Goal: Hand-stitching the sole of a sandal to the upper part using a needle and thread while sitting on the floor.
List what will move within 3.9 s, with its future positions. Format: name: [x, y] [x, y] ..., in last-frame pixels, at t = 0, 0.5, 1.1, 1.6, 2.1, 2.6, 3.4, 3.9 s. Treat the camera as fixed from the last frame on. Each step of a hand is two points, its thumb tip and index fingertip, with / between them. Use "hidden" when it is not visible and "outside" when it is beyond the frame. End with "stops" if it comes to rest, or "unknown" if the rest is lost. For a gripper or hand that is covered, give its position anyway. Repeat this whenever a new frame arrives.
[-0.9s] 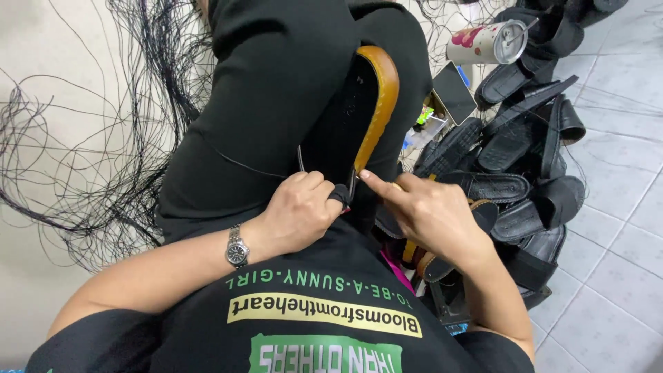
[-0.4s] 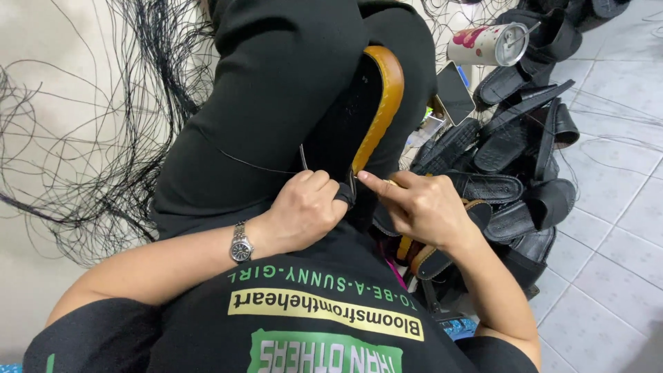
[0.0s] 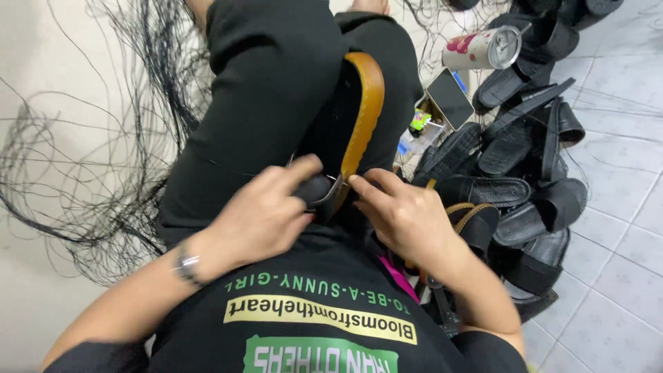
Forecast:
wooden-handled stitching awl: [372, 184] [355, 184] [410, 230] [382, 214] [401, 197] [422, 178] [378, 194] [386, 191]
black stitching thread: [287, 177] [333, 182] [357, 191] [327, 175] [320, 167] [370, 180] [289, 202] [261, 153]
left hand: [307, 202]/[293, 205] [306, 200]/[315, 202] [296, 168]/[297, 166] [307, 169]/[300, 173] [145, 107]/[137, 85] [303, 236]/[323, 226] [287, 213]/[245, 221] [319, 204]/[296, 176]
right hand: [363, 194]/[347, 172] [366, 198]/[359, 178] [400, 234]/[395, 195] [393, 213]/[380, 198] unknown

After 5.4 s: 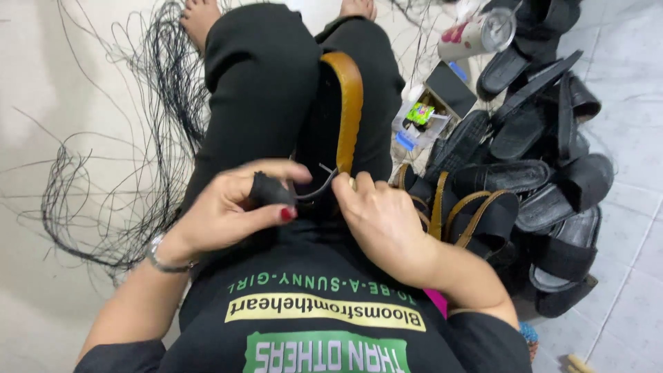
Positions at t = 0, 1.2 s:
wooden-handled stitching awl: [350, 182] [363, 224]
black stitching thread: [300, 184] [312, 170]
left hand: [290, 203]/[290, 198] [294, 170]/[293, 176]
right hand: [357, 185]/[351, 175] [371, 217]/[362, 215]

